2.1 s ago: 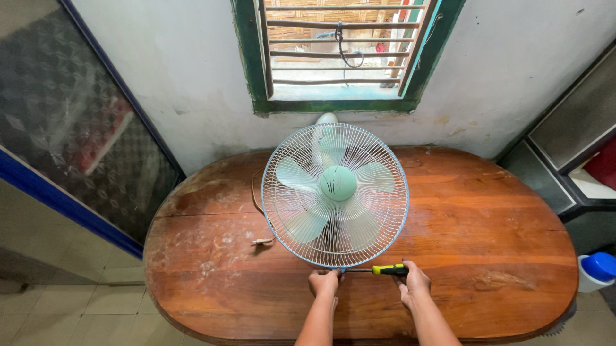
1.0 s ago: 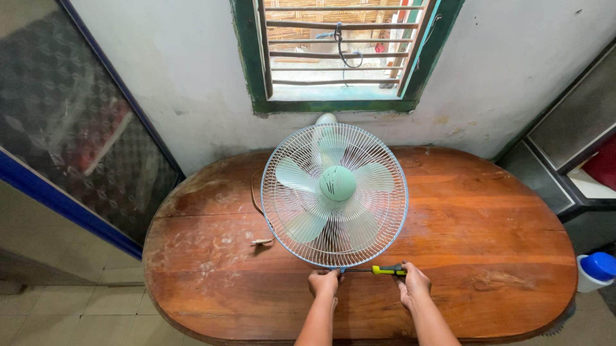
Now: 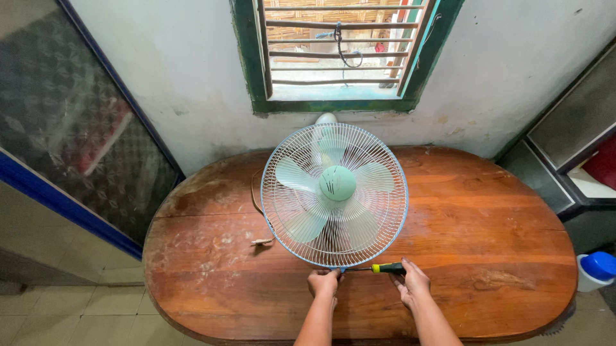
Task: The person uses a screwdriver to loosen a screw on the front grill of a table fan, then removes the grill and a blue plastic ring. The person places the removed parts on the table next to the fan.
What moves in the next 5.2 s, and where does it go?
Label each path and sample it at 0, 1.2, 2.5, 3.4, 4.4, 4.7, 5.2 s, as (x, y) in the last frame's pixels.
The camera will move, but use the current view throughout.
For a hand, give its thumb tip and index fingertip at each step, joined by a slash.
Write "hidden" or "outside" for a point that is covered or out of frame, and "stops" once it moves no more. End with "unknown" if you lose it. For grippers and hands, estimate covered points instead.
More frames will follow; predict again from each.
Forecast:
yellow and black screwdriver: (379, 268) (379, 271) (379, 269) (380, 270) (389, 272) (397, 274) (410, 271)
right hand: (404, 259)/(401, 256) (406, 264)/(403, 258) (405, 261)/(401, 259) (407, 262)/(402, 261) (416, 264)/(412, 264) (424, 268)/(420, 268) (433, 277)/(426, 276)

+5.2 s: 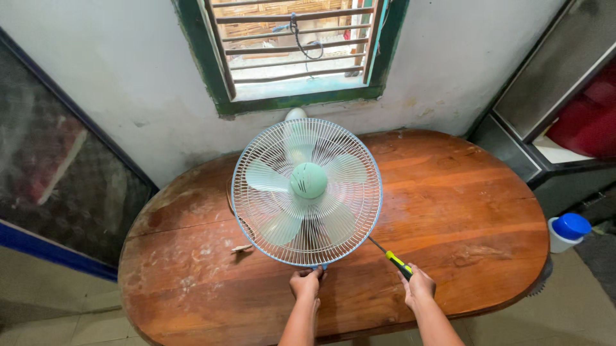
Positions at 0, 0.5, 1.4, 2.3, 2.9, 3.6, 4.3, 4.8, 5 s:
yellow and black screwdriver: (392, 258) (399, 256) stops
right hand: (414, 261)/(407, 260) (413, 260)/(410, 265) (402, 261)/(413, 259) (400, 270)/(412, 264) (390, 254)/(398, 249) (341, 264)/(341, 263) (327, 265)/(326, 269) stops

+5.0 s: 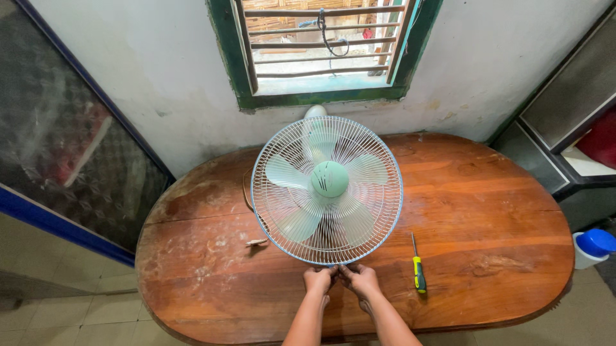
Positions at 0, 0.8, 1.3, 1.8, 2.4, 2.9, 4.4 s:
blue plastic ring: (327, 191) (327, 190) (322, 205) (323, 204) (329, 204) (335, 201) (323, 198)
left hand: (335, 264)/(328, 267) (329, 258)/(330, 262) (331, 264)/(329, 265) (332, 264)/(330, 263) (335, 263)/(328, 266) (332, 265)/(329, 266) (305, 264)/(301, 266)
right hand: (342, 266)/(340, 266) (343, 265)/(339, 264) (345, 264)/(339, 266) (352, 264)/(348, 265) (379, 257)/(377, 256) (397, 241)/(395, 239) (394, 233)/(389, 231)

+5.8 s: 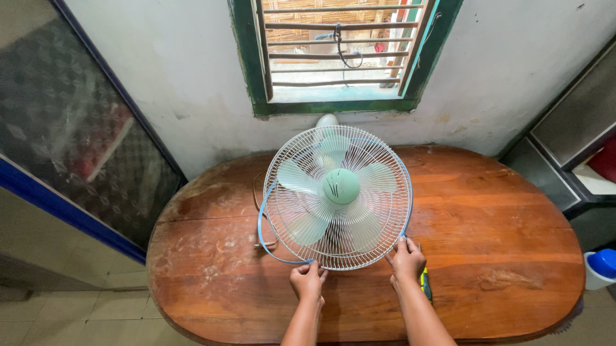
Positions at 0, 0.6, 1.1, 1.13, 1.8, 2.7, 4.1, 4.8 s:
blue plastic ring: (335, 201) (335, 201) (335, 201) (335, 201) (335, 201) (303, 188) (280, 190) (290, 190)
left hand: (315, 261)/(310, 266) (321, 262)/(311, 266) (330, 256)/(311, 266) (330, 256)/(311, 266) (328, 256)/(311, 266) (331, 256)/(312, 266) (306, 259)/(322, 254) (317, 256)/(319, 259)
right hand: (402, 238)/(398, 236) (402, 239)/(397, 236) (402, 239)/(399, 237) (402, 239)/(399, 236) (406, 230)/(403, 226) (337, 233)/(341, 226) (312, 258)/(318, 245) (310, 255)/(316, 250)

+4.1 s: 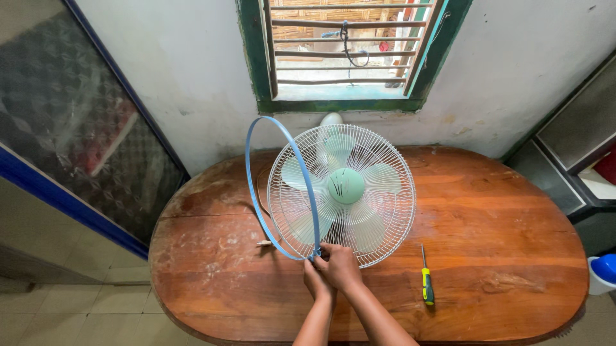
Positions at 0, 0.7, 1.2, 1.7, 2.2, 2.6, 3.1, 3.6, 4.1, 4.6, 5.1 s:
blue plastic ring: (283, 188) (293, 188) (295, 189) (294, 189) (294, 189) (293, 188) (290, 187) (287, 185) (285, 170) (311, 161) (340, 149)
left hand: (308, 258)/(325, 253) (320, 255)/(321, 258) (320, 254)/(319, 256) (318, 255)/(320, 254) (322, 254)/(319, 253) (325, 254)/(315, 252) (331, 257)/(316, 261) (327, 262)/(315, 262) (335, 250)/(309, 256) stops
right hand: (315, 257)/(321, 244) (313, 254)/(318, 249) (311, 253)/(320, 249) (309, 250)/(318, 250) (308, 250)/(316, 249) (306, 246)/(312, 245) (305, 237)/(308, 236) (314, 224)/(318, 215) (327, 222)/(328, 211) (357, 223)/(356, 212) (386, 222)/(384, 213)

